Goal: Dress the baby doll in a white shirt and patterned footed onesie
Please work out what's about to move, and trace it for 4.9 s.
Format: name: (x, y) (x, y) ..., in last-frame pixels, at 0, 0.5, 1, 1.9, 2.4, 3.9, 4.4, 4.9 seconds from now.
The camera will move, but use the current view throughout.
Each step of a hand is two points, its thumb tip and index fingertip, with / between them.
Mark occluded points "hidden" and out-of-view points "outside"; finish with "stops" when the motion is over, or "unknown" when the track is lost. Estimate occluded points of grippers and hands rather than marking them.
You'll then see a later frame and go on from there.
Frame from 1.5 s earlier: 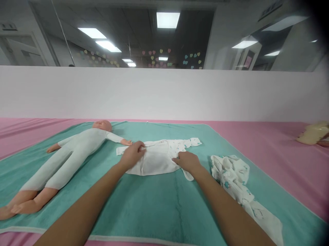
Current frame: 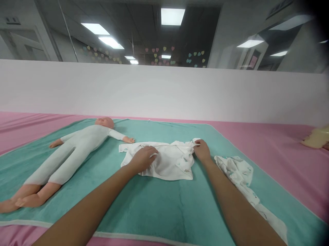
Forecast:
white baby shirt: (163, 160) (162, 159) (164, 159) (167, 156) (163, 158) (162, 157) (160, 156) (155, 157)
left hand: (157, 157)/(160, 155) (153, 155)/(153, 148) (151, 152)/(154, 147) (163, 147)/(164, 141) (158, 146)/(160, 141) (160, 157)/(157, 150) (156, 166)/(158, 158) (145, 183)/(150, 165)
right hand: (196, 147)/(195, 142) (170, 156)/(177, 164) (193, 151)/(196, 156) (176, 149)/(179, 143) (170, 150)/(168, 150) (164, 157)/(169, 149) (162, 163)/(166, 153) (153, 160)/(155, 151)

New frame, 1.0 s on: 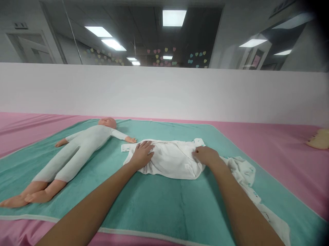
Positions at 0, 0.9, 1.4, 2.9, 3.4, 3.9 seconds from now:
white baby shirt: (166, 159) (169, 156) (164, 158) (163, 157) (161, 155) (156, 156)
left hand: (153, 152)/(155, 146) (164, 147)/(166, 140) (160, 146)/(161, 141) (162, 157)/(159, 149) (158, 165)/(160, 157) (147, 181)/(152, 164)
right hand: (195, 151)/(197, 155) (177, 149)/(181, 142) (171, 150)/(169, 150) (165, 156)/(170, 148) (164, 162)/(168, 152) (155, 160)/(156, 150)

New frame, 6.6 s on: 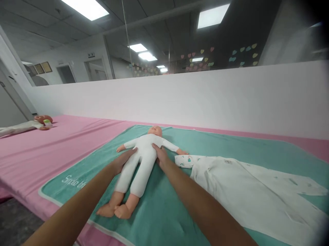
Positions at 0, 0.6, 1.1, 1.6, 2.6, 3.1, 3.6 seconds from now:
white baby shirt: (244, 191) (244, 191) (244, 191) (244, 191) (213, 186) (214, 190) hidden
baby doll with white cloth body: (145, 150) (185, 150) (276, 186) (268, 188) (263, 187) (267, 188) (268, 187)
left hand: (138, 149)/(141, 153) (184, 152)/(181, 143) (302, 203)/(268, 178) (256, 183)/(245, 179) (192, 159)/(194, 157) (209, 164)/(206, 163) unknown

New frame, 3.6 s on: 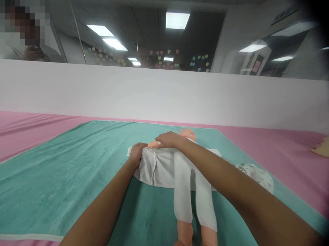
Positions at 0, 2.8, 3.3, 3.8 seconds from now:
white baby shirt: hidden (157, 150) (154, 150) (179, 174)
baby doll with white cloth body: (189, 159) (180, 159) (177, 160) (171, 155)

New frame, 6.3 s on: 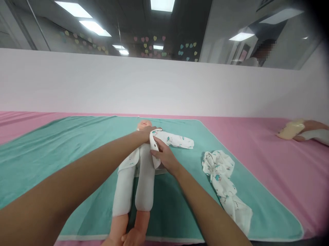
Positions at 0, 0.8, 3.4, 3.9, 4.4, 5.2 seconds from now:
white baby shirt: (156, 146) (155, 145) (140, 154) stops
baby doll with white cloth body: (141, 153) (141, 155) (135, 168) stops
patterned footed onesie: (223, 181) (223, 181) hidden hidden outside outside
left hand: (158, 142)/(159, 134) (150, 132)/(152, 127) unknown
right hand: (152, 151)/(152, 136) (148, 162)/(136, 151) unknown

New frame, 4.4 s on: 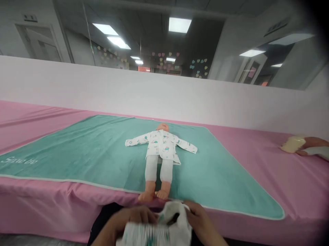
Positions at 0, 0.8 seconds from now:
patterned footed onesie: (159, 230) (167, 221)
left hand: (152, 234)/(150, 239) (146, 185)/(141, 195)
right hand: (183, 209)/(183, 221) (199, 221)/(202, 224)

